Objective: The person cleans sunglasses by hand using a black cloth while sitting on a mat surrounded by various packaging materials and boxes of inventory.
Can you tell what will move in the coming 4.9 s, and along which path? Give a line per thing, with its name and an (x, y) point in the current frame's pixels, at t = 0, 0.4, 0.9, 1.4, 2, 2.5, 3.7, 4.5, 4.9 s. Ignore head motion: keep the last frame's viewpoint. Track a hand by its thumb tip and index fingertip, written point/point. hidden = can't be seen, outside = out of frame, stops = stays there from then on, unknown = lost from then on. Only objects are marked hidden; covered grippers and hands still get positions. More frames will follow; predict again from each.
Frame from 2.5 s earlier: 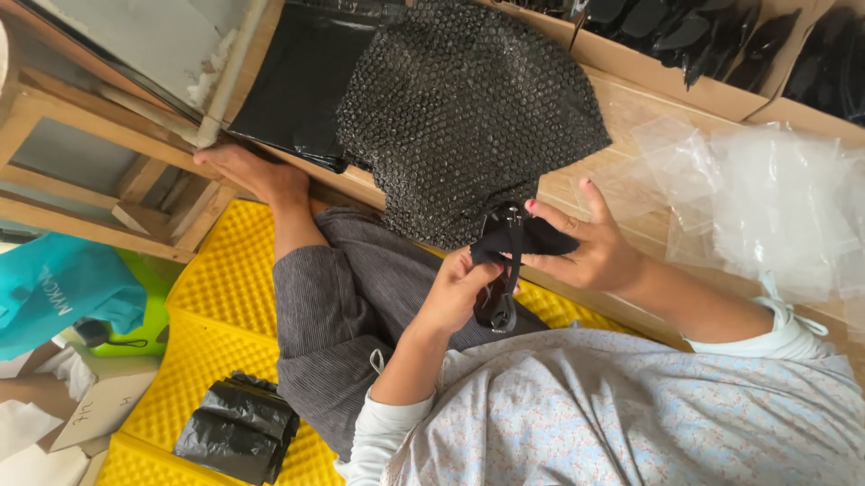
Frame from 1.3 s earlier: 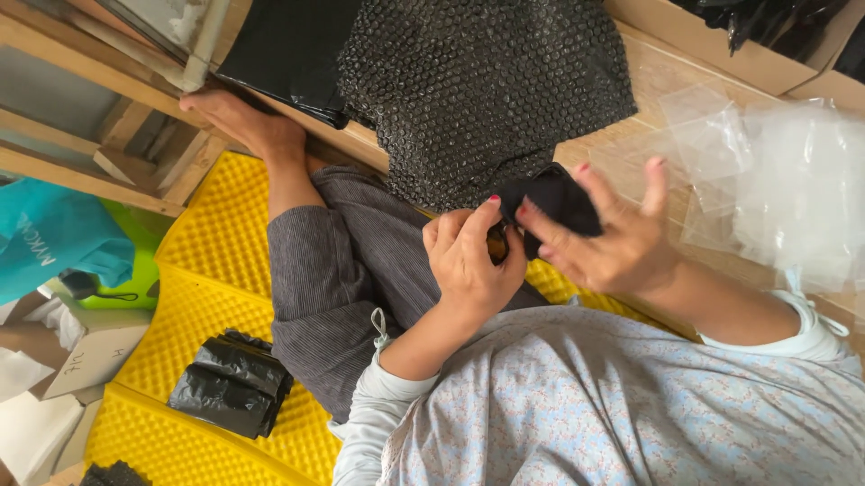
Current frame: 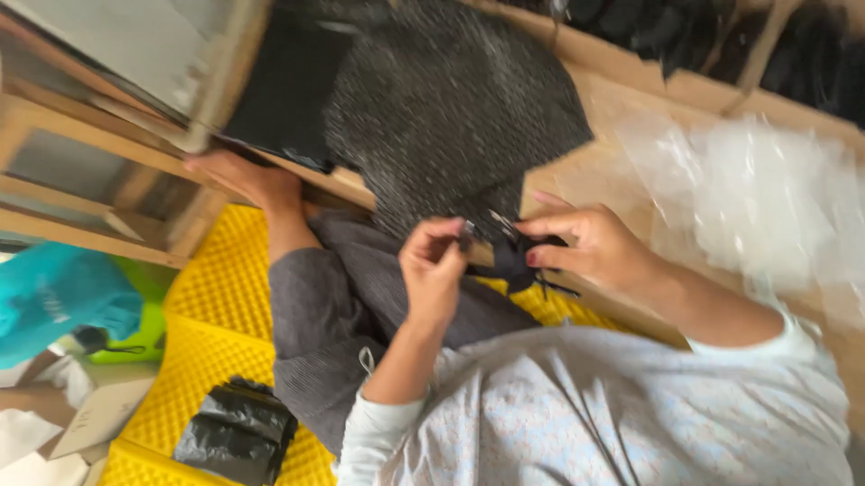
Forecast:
black sunglasses with brown lenses: (503, 250) (528, 240) (453, 183) (513, 230) (501, 239) (466, 198) (457, 209) (449, 215) (523, 148)
black cleaning cloth: (520, 262) (544, 234) (605, 149) (548, 295) (576, 247) (517, 205) (594, 108) (477, 221) (532, 173)
left hand: (467, 244)/(461, 230) (521, 253)/(519, 243) (455, 177)/(458, 168) (461, 216)/(484, 197) (463, 221)/(492, 222) (444, 180)/(461, 190) (457, 198)/(456, 201) (476, 237)/(456, 205) (447, 220)/(441, 201)
right hand: (520, 259)/(510, 231) (547, 228)/(533, 154) (644, 148)/(653, 128) (640, 315)/(529, 272) (582, 241)/(578, 228) (518, 224)/(514, 205) (617, 84)/(618, 83) (483, 205)/(483, 201) (522, 182)/(529, 188)

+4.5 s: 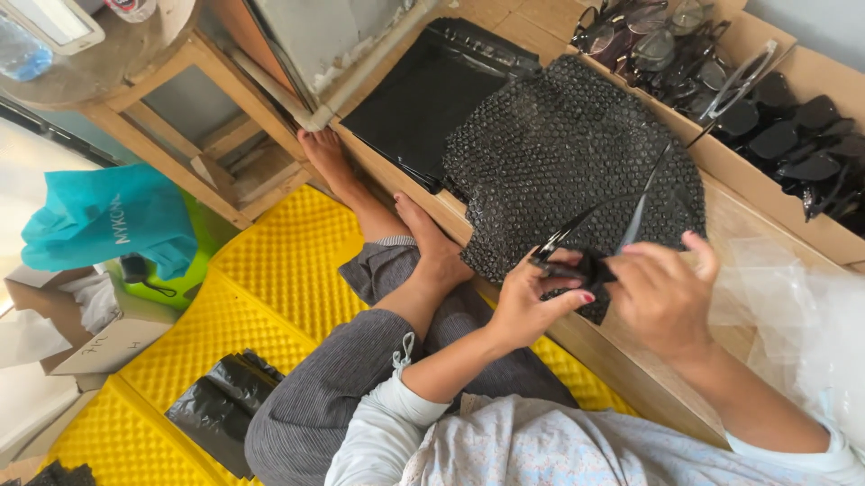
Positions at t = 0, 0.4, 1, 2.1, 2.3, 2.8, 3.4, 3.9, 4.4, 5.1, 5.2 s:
black sunglasses with brown lenses: (568, 267) (670, 228) (577, 255) (555, 256) (548, 254) (568, 280) (589, 300) (578, 301) (567, 305) (570, 302) (574, 299)
black cleaning cloth: (597, 283) (671, 256) (602, 270) (586, 275) (569, 286) (596, 296) (609, 281) (596, 285) (584, 291) (597, 281) (606, 278)
left hand: (592, 299)/(578, 261) (571, 273)/(569, 253) (568, 279)/(566, 267) (560, 267)/(557, 270) (395, 205)/(397, 205) (559, 288)/(563, 286) (572, 311)/(577, 316) (560, 317)/(569, 317) (577, 366)/(562, 310) (549, 324)/(547, 320) (554, 322)/(547, 318)
right hand: (609, 270)/(610, 266) (658, 261)/(661, 268) (598, 281)/(616, 283) (577, 326)/(572, 264) (572, 329)/(563, 281) (579, 301)/(582, 302) (597, 329)/(578, 302) (594, 371)/(582, 301) (592, 360)/(575, 300) (585, 351)/(572, 296) (599, 338)/(585, 279)

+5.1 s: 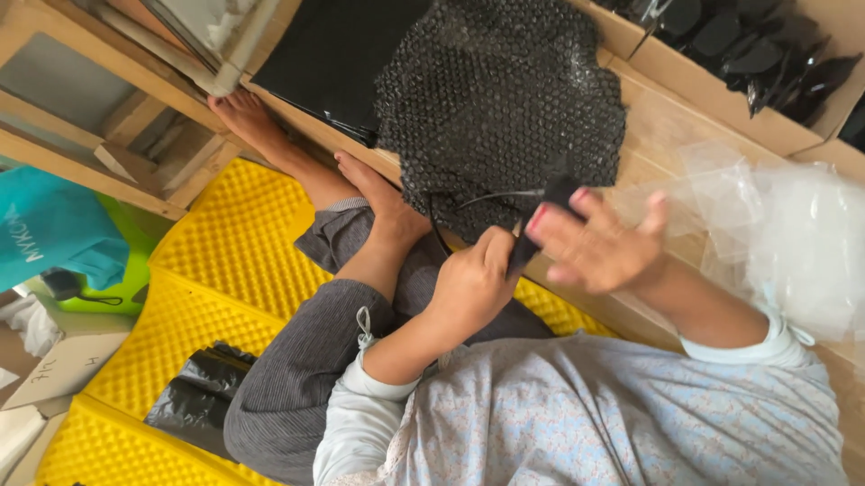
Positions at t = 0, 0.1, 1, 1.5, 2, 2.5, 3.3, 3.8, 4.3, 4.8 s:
black sunglasses with brown lenses: (527, 236) (531, 232) (534, 248) (520, 229) (508, 228) (525, 222) (573, 205) (579, 191) (546, 207) (542, 215)
black cleaning cloth: (551, 209) (560, 205) (551, 233) (526, 249) (505, 264) (526, 259) (555, 243) (584, 230) (539, 231) (543, 239)
left hand: (510, 262)/(507, 258) (515, 259)/(507, 257) (541, 327)/(520, 263) (445, 260)/(524, 236) (440, 251)/(509, 234) (514, 247)/(526, 233) (541, 252)/(543, 214) (484, 216)/(496, 187) (536, 238)/(526, 243) (542, 246)/(524, 265)
right hand: (546, 283)/(528, 229) (559, 268)/(539, 209) (539, 311)/(522, 253) (516, 321)/(500, 267) (519, 313)/(505, 261) (536, 268)/(526, 253) (552, 228)/(551, 210) (581, 195)/(573, 199) (536, 232)/(537, 217) (535, 243)/(545, 225)

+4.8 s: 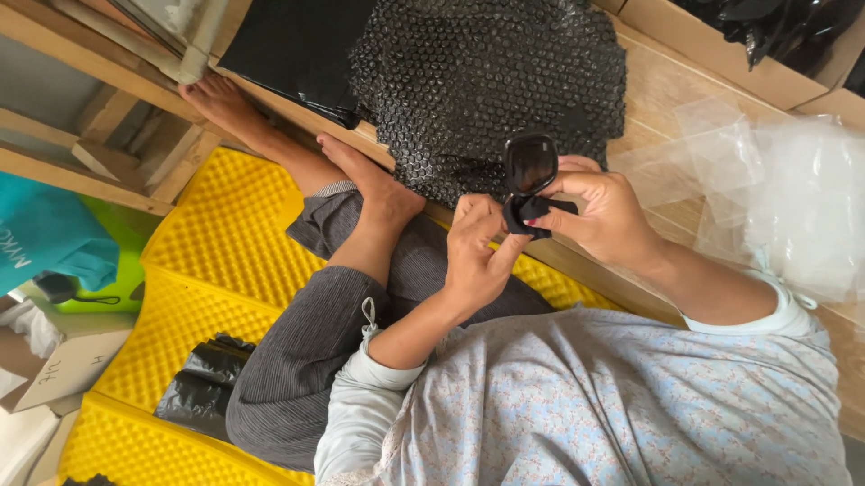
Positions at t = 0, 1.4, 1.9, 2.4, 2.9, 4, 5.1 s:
black sunglasses with brown lenses: (528, 190) (490, 160) (481, 186) (531, 191) (515, 190) (524, 173) (528, 173)
black cleaning cloth: (531, 216) (516, 191) (518, 207) (560, 177) (546, 180) (582, 166) (538, 173)
left hand: (529, 224)/(512, 244) (483, 169)/(503, 146) (475, 203)/(486, 144) (524, 266)/(507, 160) (486, 217)/(473, 192) (469, 201)/(459, 188) (501, 215)/(484, 199)
right hand: (523, 221)/(533, 201) (504, 237)/(488, 200) (547, 205)/(540, 199) (566, 170)/(567, 173) (570, 150)/(562, 160) (618, 153)/(621, 124) (516, 211)/(511, 205)

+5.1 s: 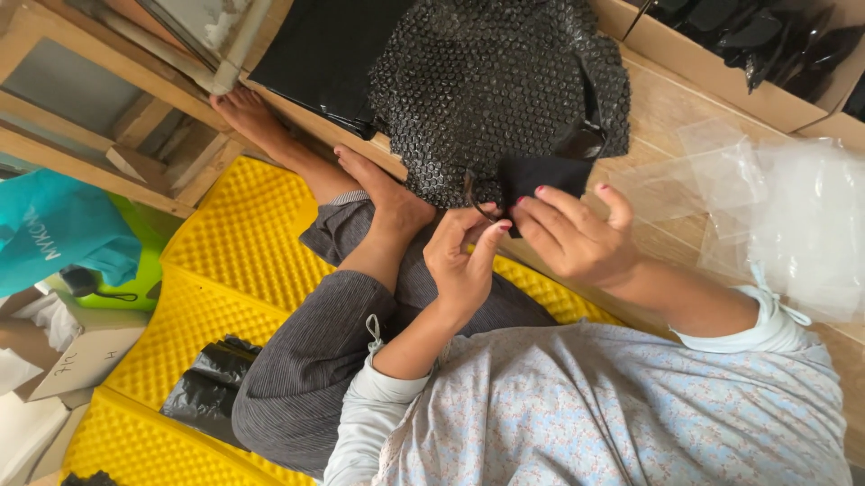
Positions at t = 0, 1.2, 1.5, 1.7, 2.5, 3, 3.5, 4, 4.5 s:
black sunglasses with brown lenses: (534, 182) (542, 207) (508, 194) (485, 170) (483, 183) (486, 185) (504, 204) (518, 207) (511, 217)
black cleaning cloth: (543, 182) (560, 184) (539, 174) (584, 146) (549, 187) (614, 150) (537, 183) (550, 175) (539, 185)
left hand: (507, 222)/(492, 207) (506, 244)/(505, 227) (474, 224)/(455, 222) (433, 219)/(418, 207) (440, 211)/(424, 196) (444, 208)/(427, 197) (467, 224)/(453, 207) (466, 226)/(454, 213) (469, 220)/(459, 211)
right hand: (521, 218)/(517, 212) (542, 181)/(532, 181) (547, 231)/(539, 206) (615, 162)/(589, 147) (560, 178)/(553, 174) (653, 132)/(652, 133) (550, 199)/(527, 183) (536, 188)/(535, 193) (537, 206)/(514, 206)

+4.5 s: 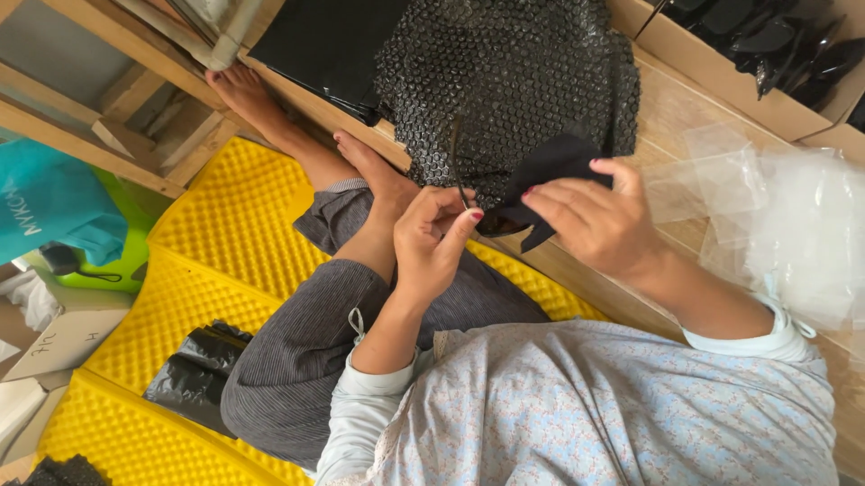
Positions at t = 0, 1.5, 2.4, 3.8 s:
black sunglasses with brown lenses: (520, 209) (578, 210) (507, 205) (531, 227)
black cleaning cloth: (551, 178) (590, 213) (540, 226) (537, 244)
left hand: (477, 211)/(466, 201) (538, 255)/(535, 227) (508, 226)/(499, 230) (526, 262)/(521, 241)
right hand: (549, 200)/(525, 198) (583, 212)/(600, 203) (566, 234)/(540, 195) (541, 235)/(552, 230)

